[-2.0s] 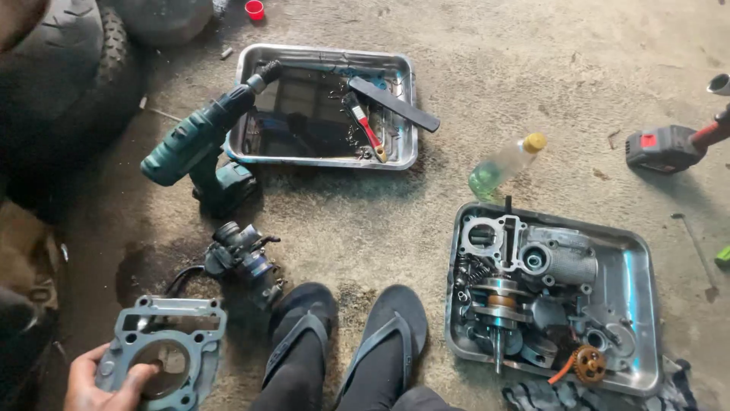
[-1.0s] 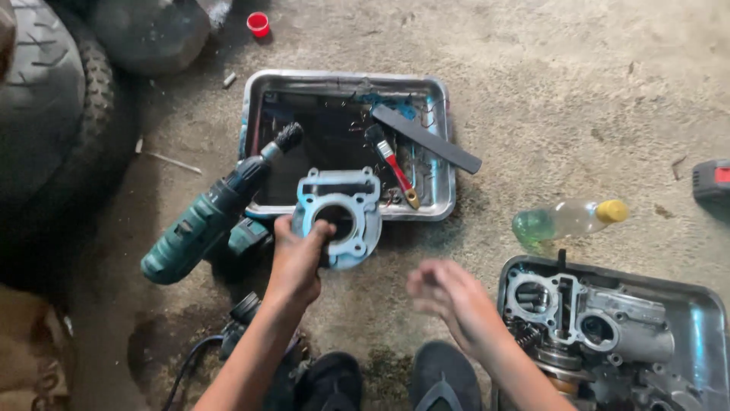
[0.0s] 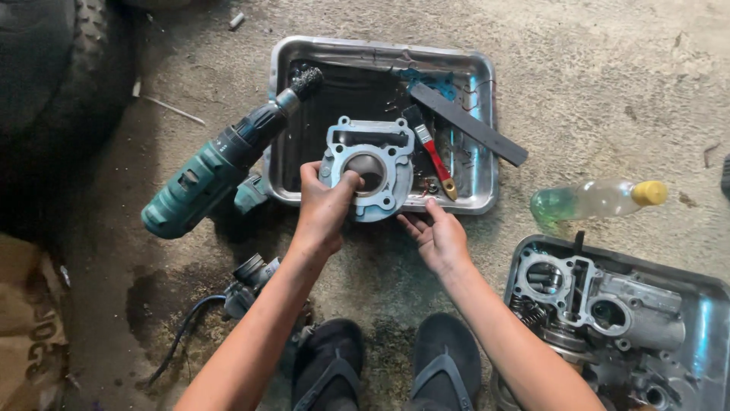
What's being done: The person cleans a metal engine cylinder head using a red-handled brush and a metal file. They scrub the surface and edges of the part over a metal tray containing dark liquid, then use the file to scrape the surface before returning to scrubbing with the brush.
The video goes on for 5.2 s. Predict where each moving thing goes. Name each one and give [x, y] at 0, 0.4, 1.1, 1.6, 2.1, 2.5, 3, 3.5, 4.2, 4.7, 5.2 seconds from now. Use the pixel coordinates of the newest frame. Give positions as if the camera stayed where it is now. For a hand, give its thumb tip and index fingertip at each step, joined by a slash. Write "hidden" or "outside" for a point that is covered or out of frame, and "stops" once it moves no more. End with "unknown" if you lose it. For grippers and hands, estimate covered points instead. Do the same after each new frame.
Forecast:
finned metal engine cylinder: [366, 169] [374, 196] [374, 237] [393, 234] [389, 236] [384, 240] [380, 238] [382, 244] [378, 209] stops
steel tray with dark liquid: [382, 126] [400, 169] [413, 220] [410, 211] stops
red-handled brush: [431, 150] [431, 150] [431, 150] [431, 150] [458, 235] [458, 243] [478, 237] [474, 243] [449, 253] [402, 272] [393, 266]
left hand: [354, 175]/[332, 165] [362, 203]/[339, 187] [362, 243]/[338, 222] [383, 235]/[354, 223] [380, 239]/[351, 222] [374, 243]/[342, 233] [361, 194]/[346, 181] [384, 214]/[364, 201] [382, 207]/[359, 187] [373, 214]/[352, 193] [373, 219]/[351, 197]
right hand: [432, 199]/[418, 199] [454, 242]/[443, 239] [463, 311]/[444, 313] [420, 255]/[413, 246] [435, 259]/[444, 259] [460, 269]/[473, 252] [484, 251]/[474, 236] [475, 243]/[467, 232] [440, 261]/[438, 243] [396, 275]/[392, 255] [397, 281]/[390, 259]

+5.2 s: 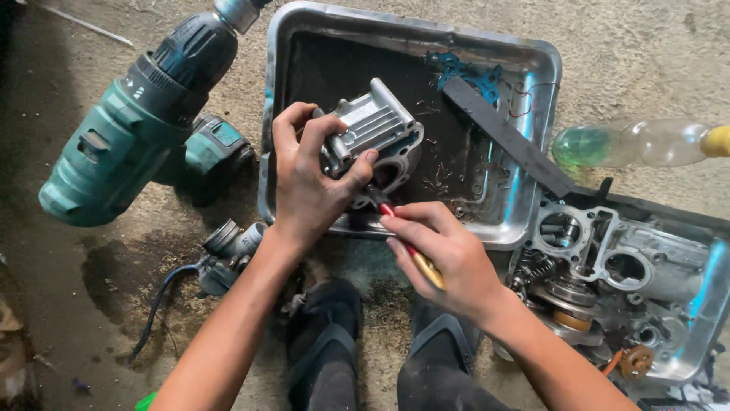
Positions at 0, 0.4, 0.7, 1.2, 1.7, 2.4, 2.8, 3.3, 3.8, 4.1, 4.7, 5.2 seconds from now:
finned metal engine cylinder: [371, 143] [373, 138] [375, 135] [372, 137] [375, 139] [373, 137] [373, 136] [374, 137] [379, 135] [378, 136] [372, 130] [374, 124]
red-handled brush: [401, 232] [411, 211] [409, 199] [424, 188] [437, 218] [449, 192] [463, 181] [494, 166] [429, 214] [419, 220] [456, 205] [484, 194]
left hand: [369, 155]/[338, 124] [370, 143]/[337, 115] [370, 139]/[338, 111] [370, 137]/[340, 111] [371, 140]/[339, 116] [369, 136]/[336, 118] [370, 134]/[335, 117] [370, 134]/[337, 120] [353, 126]/[346, 105] [354, 126]/[348, 106] [340, 111]/[338, 102] [330, 105]/[330, 98]
right hand: [403, 240]/[394, 215] [405, 227]/[394, 203] [393, 207]/[389, 187] [407, 192]/[410, 185] [418, 227]/[426, 212] [447, 205]/[446, 187] [456, 192]/[453, 180] [498, 180]/[495, 170] [444, 221]/[444, 197] [442, 223]/[441, 209] [469, 212]/[462, 203] [491, 201]/[483, 199]

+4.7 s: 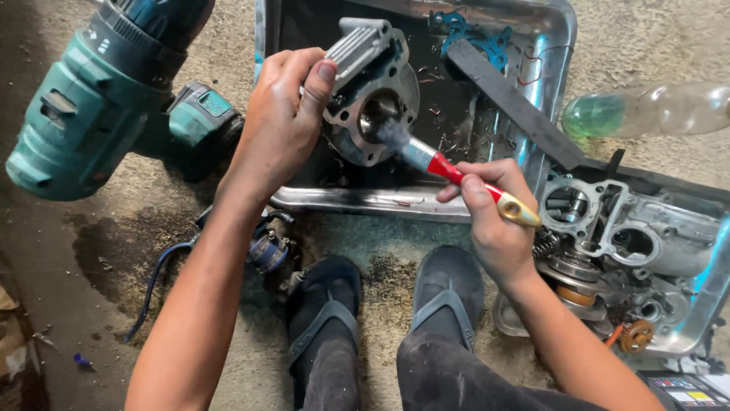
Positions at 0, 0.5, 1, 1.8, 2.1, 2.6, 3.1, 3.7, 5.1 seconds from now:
finned metal engine cylinder: [367, 91] [370, 84] [376, 91] [377, 95] [375, 87] [372, 78] [374, 76] [349, 83] [367, 89]
red-handled brush: [459, 175] [489, 163] [509, 120] [465, 190] [424, 192] [492, 170] [475, 151] [417, 54] [463, 170]
left hand: [331, 67]/[330, 59] [320, 61]/[321, 55] [330, 63]/[331, 58] [338, 69]/[327, 63] [341, 69]/[325, 66] [335, 55]/[320, 62] [353, 66]/[323, 114] [283, 68]/[316, 122] [348, 118]/[341, 129]
right hand: [472, 182]/[465, 173] [497, 171]/[488, 169] [515, 128]/[503, 128] [478, 182]/[471, 180] [442, 202]/[438, 189] [496, 182]/[490, 174] [486, 166]/[484, 147] [418, 67]/[423, 46] [453, 178]/[459, 164]

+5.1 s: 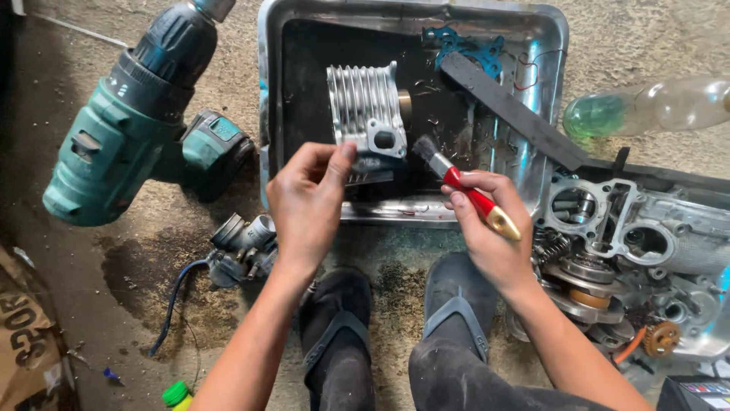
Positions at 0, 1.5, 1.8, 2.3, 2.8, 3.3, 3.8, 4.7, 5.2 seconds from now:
red-handled brush: [465, 188] [496, 183] [506, 154] [508, 121] [516, 95] [464, 163] [477, 134] [477, 113] [450, 99]
left hand: [349, 146]/[344, 156] [363, 168]/[372, 86] [364, 169]/[368, 81] [359, 175]/[368, 85] [372, 175]/[367, 80] [366, 169]/[368, 79] [374, 174]/[371, 83] stops
right hand: [455, 196]/[461, 182] [493, 189]/[489, 168] [484, 152]/[483, 130] [448, 132]/[457, 115] [450, 109]/[460, 96] [427, 139]/[432, 122] [429, 119]/[436, 103] [425, 99]/[435, 88] [407, 104]/[414, 89]

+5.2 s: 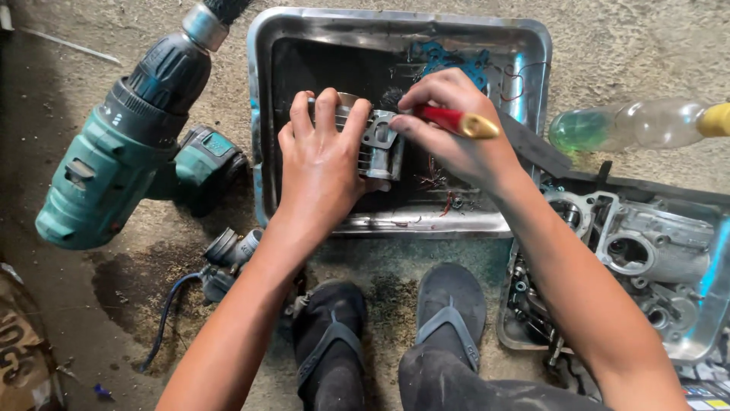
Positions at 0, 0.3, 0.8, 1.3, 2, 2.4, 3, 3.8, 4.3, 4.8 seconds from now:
finned metal engine cylinder: [360, 143] [360, 142] [360, 140] [361, 142] [346, 153] stops
red-handled brush: [441, 116] [439, 105] [473, 158] [501, 148] [469, 151] [463, 150] [478, 169] [464, 176] [466, 181] [470, 176]
left hand: [372, 186]/[366, 103] [370, 186]/[364, 103] [372, 184]/[362, 101] [360, 186]/[362, 106] [344, 191]/[337, 112] [350, 190]/[336, 112] [357, 193]/[337, 110] [357, 187]/[337, 109] [343, 185]/[338, 112] [356, 189]/[338, 109]
right hand: [401, 122]/[408, 107] [395, 115]/[401, 109] [450, 146]/[455, 132] [445, 157]/[450, 140] [450, 143]/[440, 138] [435, 141]/[427, 137] [446, 166]/[443, 157] [435, 174]/[432, 163] [445, 175]/[441, 166] [454, 171]/[448, 161]

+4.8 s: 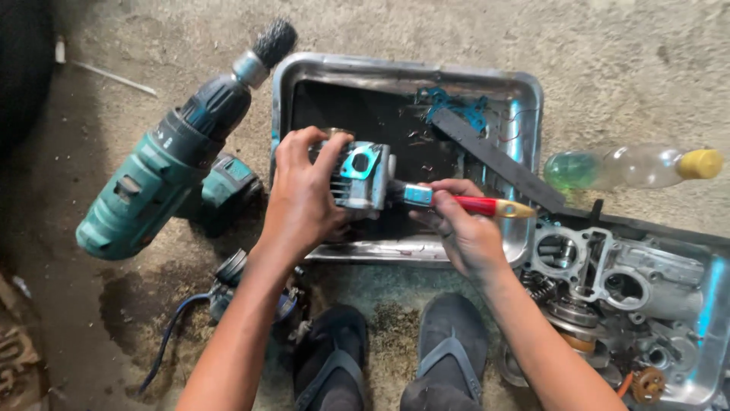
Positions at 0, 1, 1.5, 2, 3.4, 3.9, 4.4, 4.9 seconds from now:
finned metal engine cylinder: [351, 177] [354, 169] [362, 172] [376, 181] [363, 182] [361, 182] stops
red-handled brush: [461, 202] [476, 176] [488, 151] [444, 235] [443, 223] stops
flat dark gray file: [498, 161] [498, 161] [498, 161] [498, 161] [431, 166] [403, 164] [397, 155] [404, 183]
left hand: [357, 208]/[346, 137] [369, 208]/[351, 130] [383, 211]/[361, 132] [396, 164]/[396, 153] [389, 226]/[350, 136] [371, 219]/[350, 141] stops
right hand: [447, 196]/[441, 188] [428, 167]/[427, 155] [450, 142]/[454, 138] [458, 280]/[459, 249] [447, 233]/[447, 180] [400, 222]/[408, 168] [400, 222]/[406, 170] [402, 235]/[412, 183]

